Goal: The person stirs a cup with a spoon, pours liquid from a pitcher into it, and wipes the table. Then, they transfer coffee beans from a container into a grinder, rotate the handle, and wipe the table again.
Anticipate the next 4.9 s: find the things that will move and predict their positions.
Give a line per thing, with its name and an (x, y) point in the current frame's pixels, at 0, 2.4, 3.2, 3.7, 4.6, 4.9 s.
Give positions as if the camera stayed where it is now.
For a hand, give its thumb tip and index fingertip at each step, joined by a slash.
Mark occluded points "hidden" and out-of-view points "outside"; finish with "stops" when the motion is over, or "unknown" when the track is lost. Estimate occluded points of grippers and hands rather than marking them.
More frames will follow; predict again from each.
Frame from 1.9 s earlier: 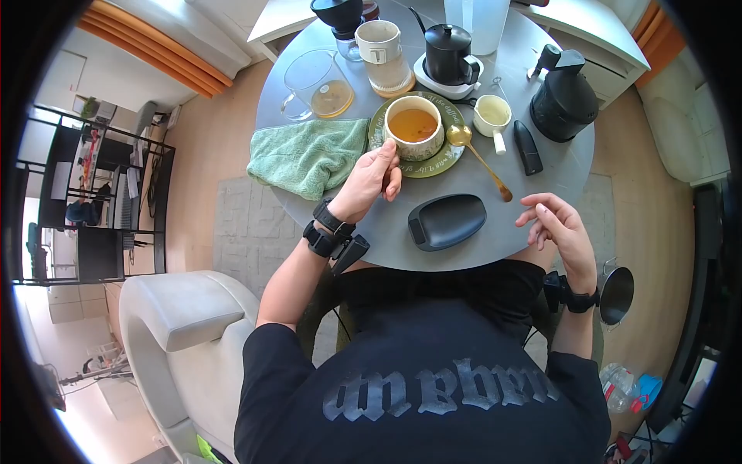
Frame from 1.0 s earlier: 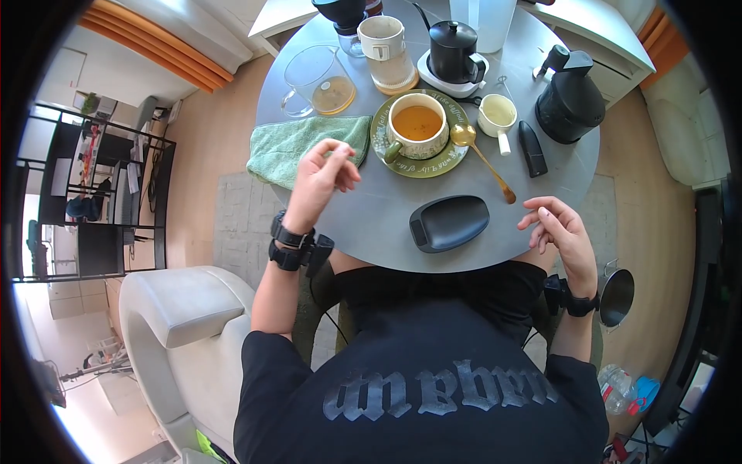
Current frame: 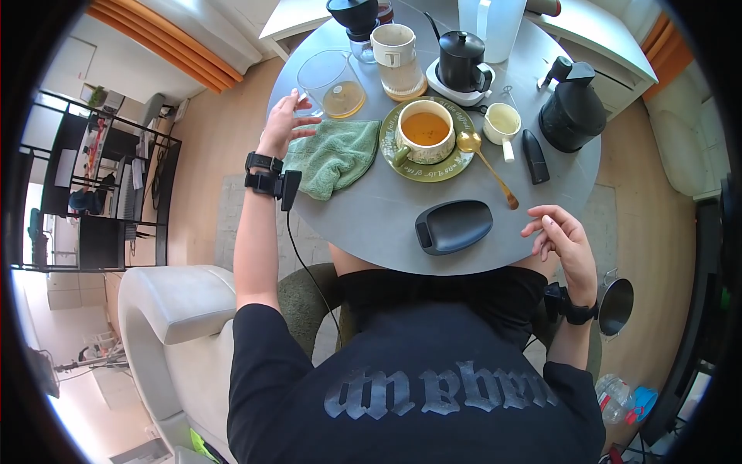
clear glass pitcher with handle: (332, 86) (370, 105) (374, 103) (331, 92) (334, 74) (333, 75)
left hand: (296, 89)/(305, 102) (371, 94)/(324, 104) (367, 91)/(322, 106) (298, 77)/(296, 101) (309, 81)/(313, 103) (311, 107)/(299, 113)

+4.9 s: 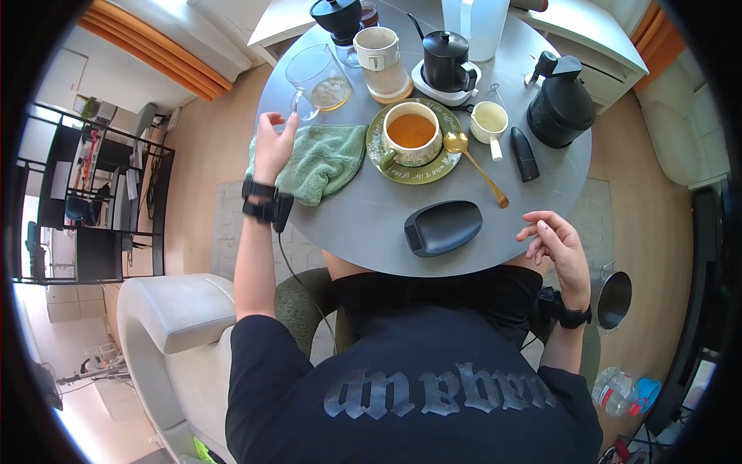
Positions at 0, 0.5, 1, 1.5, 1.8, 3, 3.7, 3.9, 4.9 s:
left hand: (298, 114)/(286, 120) (336, 188)/(316, 157) (337, 191)/(317, 164) (342, 188)/(328, 166) (343, 189)/(327, 171) (344, 190)/(331, 169) (344, 187)/(333, 164) (343, 187)/(332, 165) (385, 97)/(385, 88)

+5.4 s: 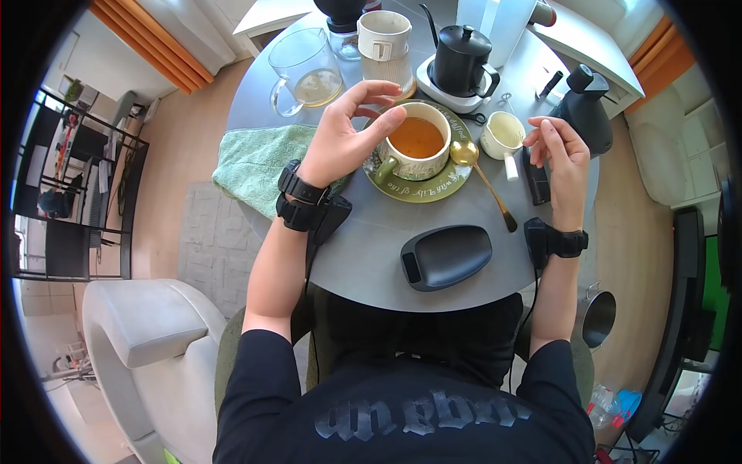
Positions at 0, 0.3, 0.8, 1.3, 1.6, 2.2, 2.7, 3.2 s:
left hand: (400, 112)/(398, 90) (398, 112)/(396, 90) (397, 114)/(395, 93) (403, 123)/(401, 95) (409, 136)/(405, 100) (414, 165)/(411, 101) (413, 164)/(411, 100) (415, 174)/(413, 95)

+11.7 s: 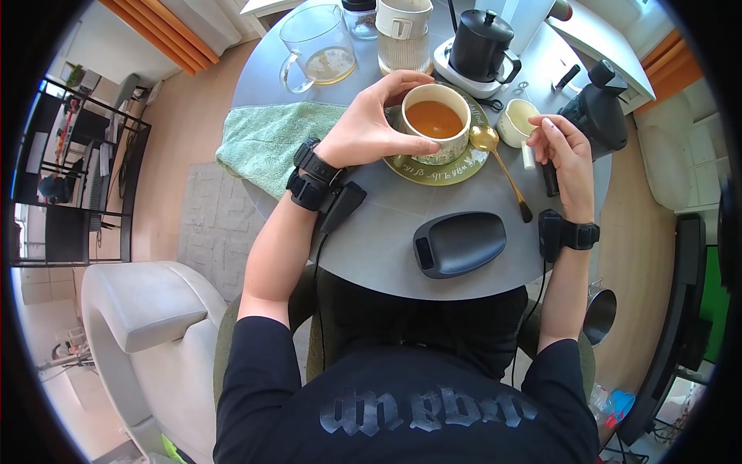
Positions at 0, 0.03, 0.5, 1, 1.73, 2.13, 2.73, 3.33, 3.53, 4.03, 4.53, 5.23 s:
long golden spoon: (504, 169) (504, 169) (504, 169) (504, 169) (504, 169) (504, 169) (504, 169) (504, 162) (526, 159) (475, 107) (454, 102) (472, 110)

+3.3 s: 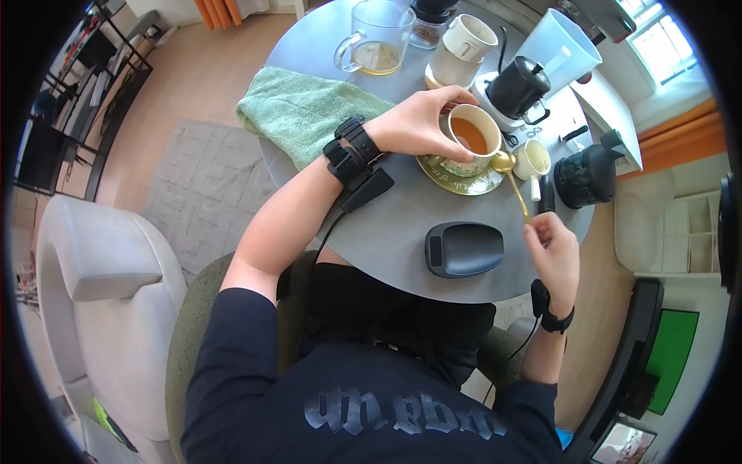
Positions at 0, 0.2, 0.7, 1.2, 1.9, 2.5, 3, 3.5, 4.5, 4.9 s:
long golden spoon: (516, 189) (540, 190) (518, 137) (500, 128) (511, 139) (509, 131) stops
right hand: (529, 225)/(534, 224) (577, 205)/(570, 202) (551, 130)/(542, 125) (511, 135)/(512, 126) (535, 129)/(526, 128) (531, 129)/(526, 126) (523, 134)/(518, 130) stops

